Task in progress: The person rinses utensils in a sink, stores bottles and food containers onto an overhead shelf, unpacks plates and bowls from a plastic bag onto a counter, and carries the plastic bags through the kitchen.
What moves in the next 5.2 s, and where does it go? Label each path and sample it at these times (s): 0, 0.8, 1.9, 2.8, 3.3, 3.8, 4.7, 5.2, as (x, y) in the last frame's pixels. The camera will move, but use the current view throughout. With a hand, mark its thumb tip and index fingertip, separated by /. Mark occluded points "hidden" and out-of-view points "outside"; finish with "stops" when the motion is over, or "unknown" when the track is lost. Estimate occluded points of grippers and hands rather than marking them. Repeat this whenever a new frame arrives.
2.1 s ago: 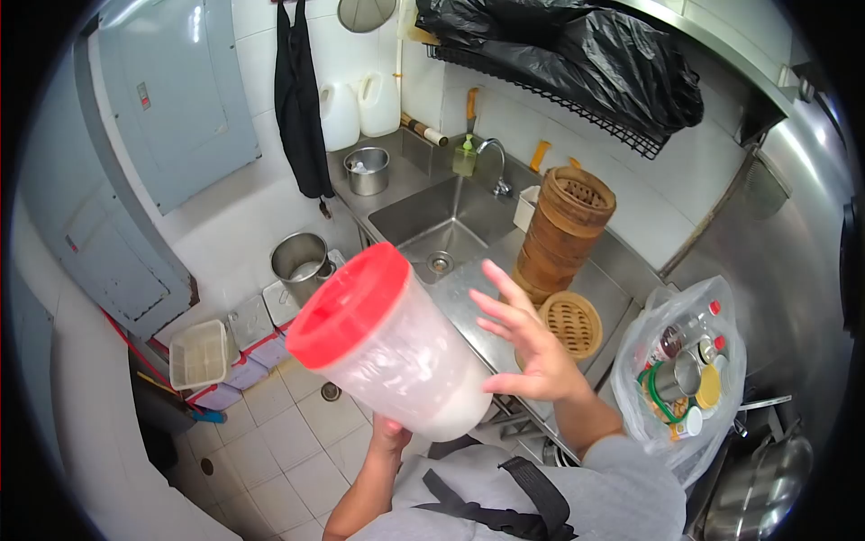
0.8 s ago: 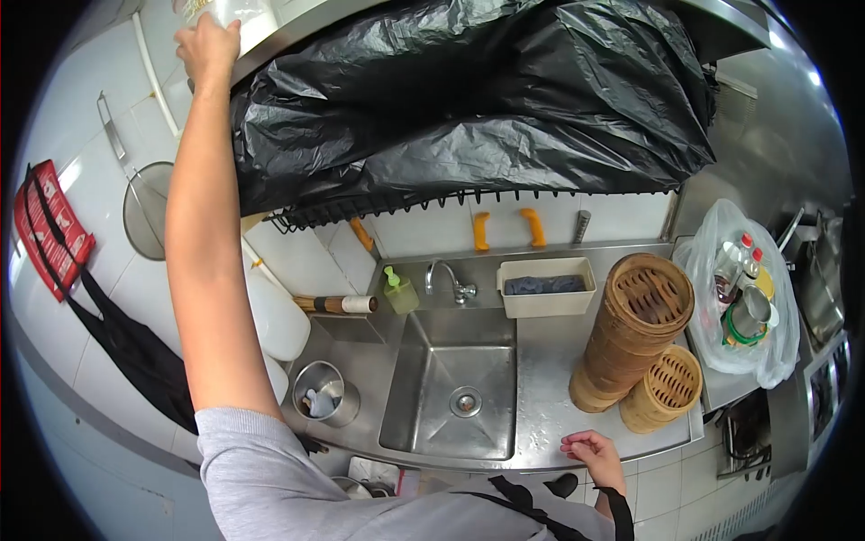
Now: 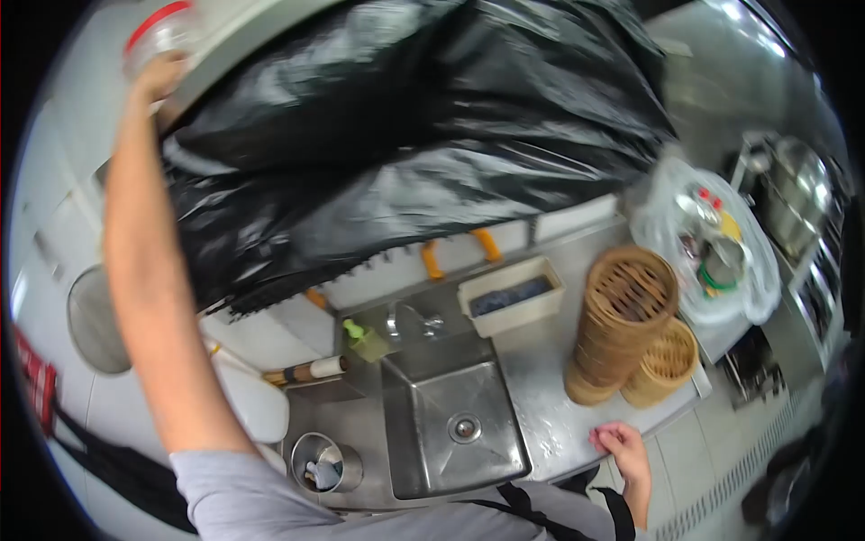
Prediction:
clear plastic jar with red lid: (165, 43) hidden (216, 10) stops
clear bottle with red and white label: (693, 223) (693, 223) (693, 223) (693, 223) (679, 214) (666, 206) (216, 382) (119, 73)
left hand: (177, 67)/(184, 54) (169, 77)/(166, 70) (173, 77)/(168, 63) (134, 68)/(148, 25) unknown
right hand: (602, 435)/(599, 431) (601, 433)/(597, 428) (593, 416)/(590, 416) (758, 339)/(748, 341) unknown

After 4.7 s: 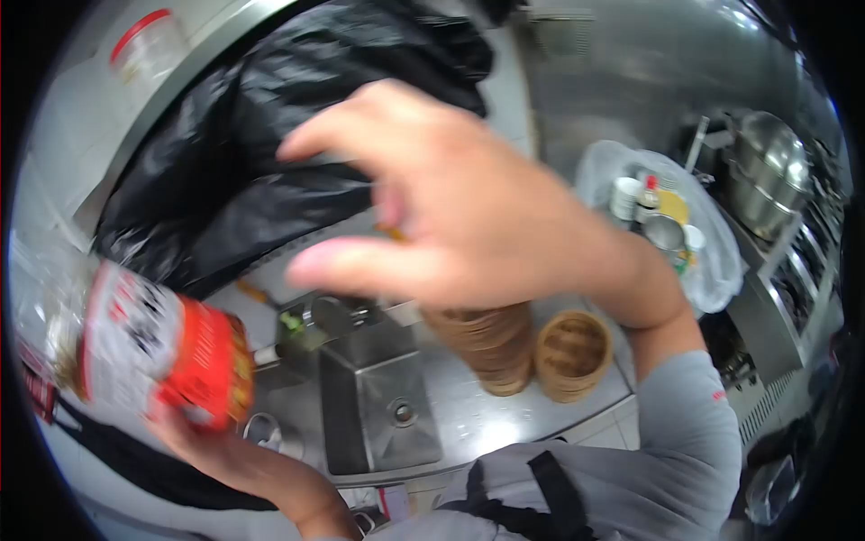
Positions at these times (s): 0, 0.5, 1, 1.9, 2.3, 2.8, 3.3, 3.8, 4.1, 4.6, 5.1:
clear plastic jar with red lid: (149, 51) (149, 51) (149, 51) (144, 74) (120, 88) (138, 69) stops
clear bottle with red and white label: (128, 345) (76, 144) (104, 117) (115, 133) stops
dark sauce bottle with red cap: (647, 203) (647, 203) (647, 203) (647, 203) (647, 203) (647, 203) (647, 203) (641, 211) (636, 170) (637, 221) (37, 298)
left hand: (154, 403)/(133, 366) (79, 132)/(61, 147) (117, 138)/(101, 130) (123, 84)/(130, 61) (147, 118)/(161, 93) (122, 110)/(124, 102) (91, 127)/(101, 93) (312, 322)/(356, 260) (484, 417)/(487, 388) (631, 314)/(559, 242) (35, 271)/(31, 263)
right hand: (329, 278)/(325, 158) (209, 31)/outside (240, 26)/outside (243, 28)/outside (249, 29)/outside (264, 14)/outside (657, 139)/(659, 144) (638, 177)/(647, 175) (638, 133)/(647, 129) (718, 123)/(671, 77) (576, 352)/(571, 323)

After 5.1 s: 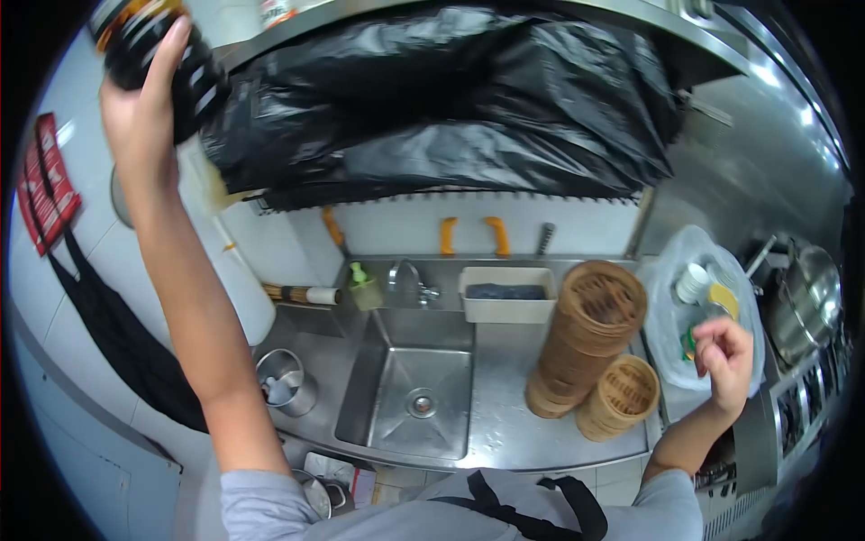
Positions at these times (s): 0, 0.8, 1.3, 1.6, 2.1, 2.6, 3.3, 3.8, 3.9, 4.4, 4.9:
dark sauce bottle with red cap: (160, 61) (253, 15) (256, 4) hidden hidden hidden hidden hidden hidden hidden (783, 88)
small steel cup: (713, 328) (713, 328) (713, 328) (713, 328) (713, 328) (693, 363) (684, 397) stops
stacked green-lidded tubs: (692, 344) (692, 344) (692, 344) (692, 344) (692, 344) (692, 344) (692, 344) (692, 344) (700, 343) (718, 325) (730, 266)
left hand: (182, 30)/(170, 27) (253, 6)/(214, 18) (262, 29)/(253, 28) (235, 4)/outside (536, 439)/(542, 431) (657, 429)/(660, 419) (666, 436)/(667, 426) (640, 443)/(640, 435) (644, 440)/(644, 433) (645, 446)/(645, 435) (734, 367)/(785, 310)
right hand: (708, 351)/(698, 337) (580, 433)/(587, 416) (585, 441)/(591, 426) (624, 462)/(626, 446) (712, 354)/(727, 342) (704, 390)/(711, 383) (725, 355)/(724, 353) (706, 363)/(703, 366) (705, 362)/(701, 364) (728, 344)/(720, 345) (763, 280)/(747, 283)

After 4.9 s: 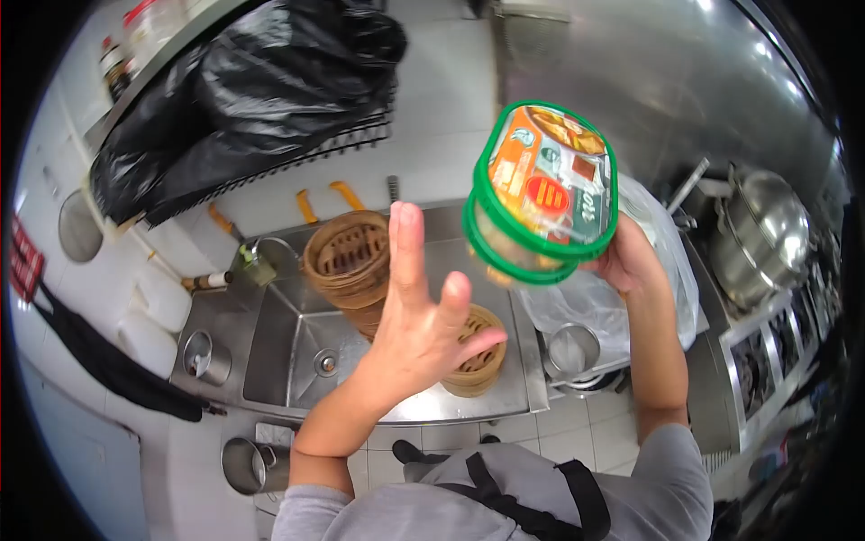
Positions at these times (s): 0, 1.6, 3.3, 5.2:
right hand: (595, 203)/(568, 210) (123, 61)/(149, 41) unknown

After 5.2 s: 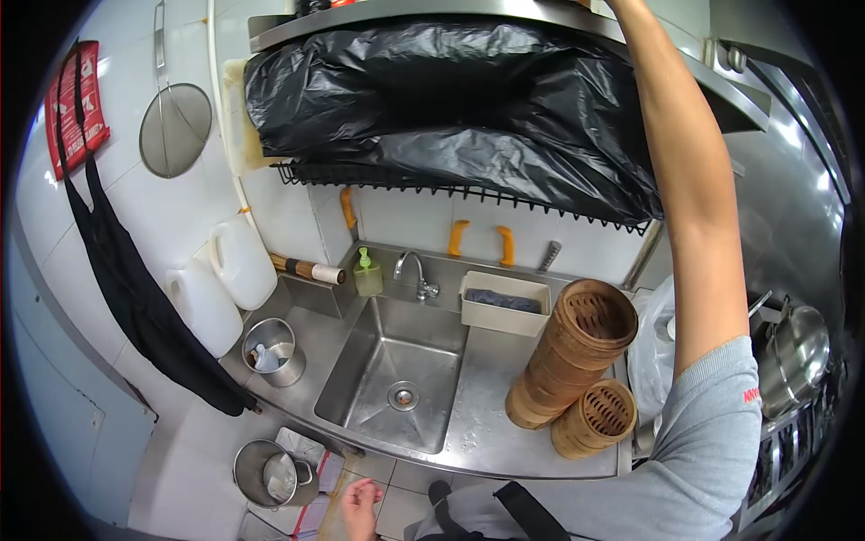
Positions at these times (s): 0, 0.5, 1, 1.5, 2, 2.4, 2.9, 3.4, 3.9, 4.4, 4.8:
small steel cup: (649, 438) (649, 438) (649, 438) (649, 439) (658, 423) stops
gray tub with yellow lid: (700, 352) (700, 352) (700, 352) (700, 352) (700, 352) (703, 348) (716, 340) (819, 221) (700, 75) outside outside

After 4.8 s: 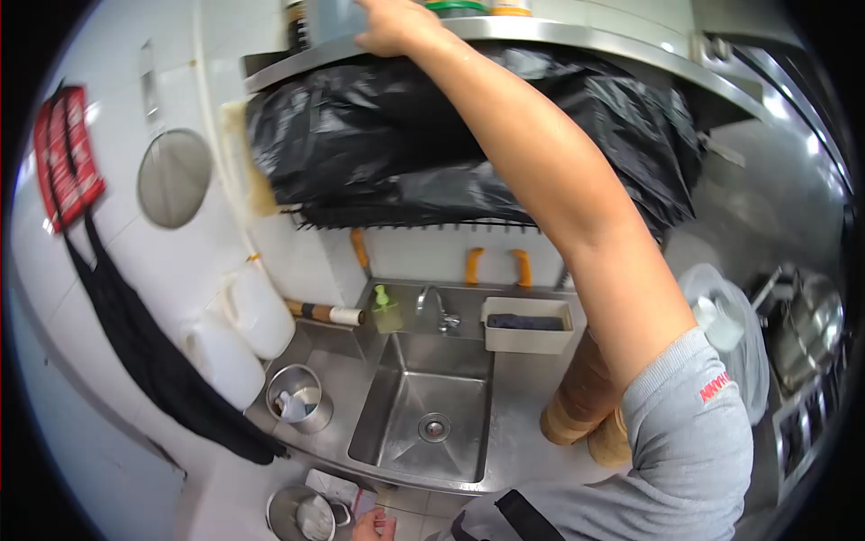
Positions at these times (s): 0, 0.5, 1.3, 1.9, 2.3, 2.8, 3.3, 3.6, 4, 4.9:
small steel cup: (691, 416) (691, 416) (694, 414) (698, 412) (698, 412) (698, 412) (698, 412) (697, 416) (679, 395) (650, 404)
left hand: (394, 521)/(385, 514) (500, 455)/(497, 448) (651, 456)/(650, 446) (682, 444)/(682, 433) (710, 422)/(707, 410) (721, 416)/(716, 407) (703, 398)/(696, 392) (689, 417)/(682, 417) (676, 405)/(671, 413) (679, 351)/(664, 342)
right hand: (369, 36)/(369, 6) (753, 193)/(754, 177) (711, 401)/(710, 396) (721, 416)/(718, 414) (724, 359)/(720, 358) (736, 354)/(732, 354) (763, 335)/(761, 334) (731, 374)/(728, 369) (728, 382)/(720, 368) (767, 319)/(763, 322)

